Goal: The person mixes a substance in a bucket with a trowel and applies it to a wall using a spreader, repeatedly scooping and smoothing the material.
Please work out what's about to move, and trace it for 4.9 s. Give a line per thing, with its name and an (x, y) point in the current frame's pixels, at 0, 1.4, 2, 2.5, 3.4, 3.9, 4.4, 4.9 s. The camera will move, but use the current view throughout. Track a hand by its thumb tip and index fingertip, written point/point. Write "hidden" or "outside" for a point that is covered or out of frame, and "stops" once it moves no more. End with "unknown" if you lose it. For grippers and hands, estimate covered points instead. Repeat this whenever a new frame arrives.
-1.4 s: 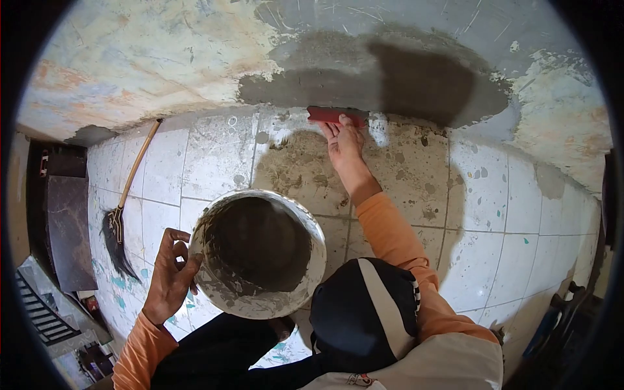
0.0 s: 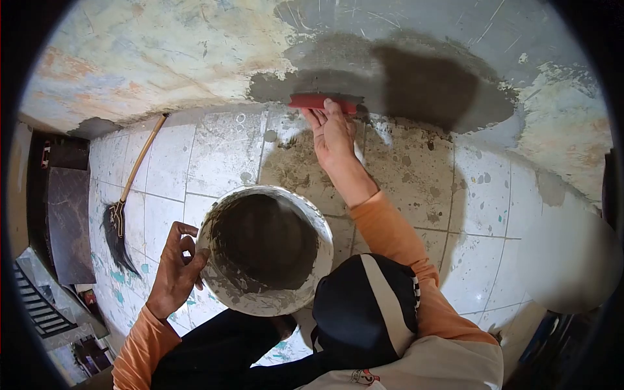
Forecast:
white mortar bucket: (264, 250) (472, 229) (505, 237) (506, 242) (506, 242) (495, 224) (427, 184) (377, 198)
red plastic spreader: (324, 101) (524, 252) (495, 222) (482, 223) (467, 236) (495, 231) (519, 204) (484, 160)
left hand: (206, 251)/(194, 234) (460, 193)/(460, 174) (506, 207)/(505, 195) (506, 212)/(504, 201) (511, 212)/(503, 199) (497, 188)/(488, 177) (392, 156)/(394, 132) (336, 192)/(323, 165)
right hand: (328, 100)/(326, 100) (527, 272)/(529, 259) (496, 234)/(503, 213) (458, 207)/(461, 198) (480, 220)/(473, 204) (515, 230)/(505, 216) (527, 218)/(525, 204) (487, 164)/(490, 164)

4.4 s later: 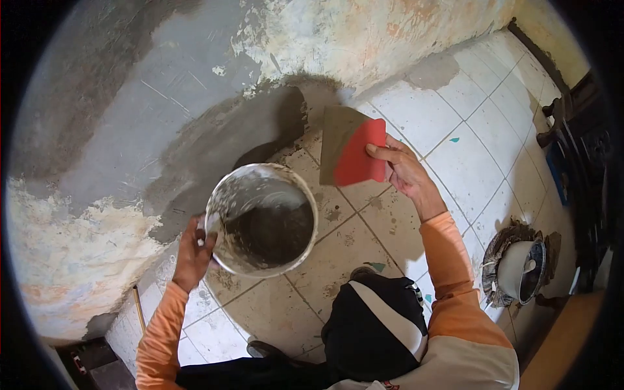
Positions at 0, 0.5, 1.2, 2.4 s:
white mortar bucket: (261, 220) (242, 258) stops
red plastic spreader: (353, 148) (329, 135) (303, 105) (335, 112)
left hand: (214, 234)/(209, 217) (207, 279)/(196, 267) (200, 282)/(192, 263) (203, 274)/(191, 260)
right hand: (371, 149)/(363, 139) (333, 135)/(337, 131) (303, 103)/(309, 98) (338, 112)/(341, 109)

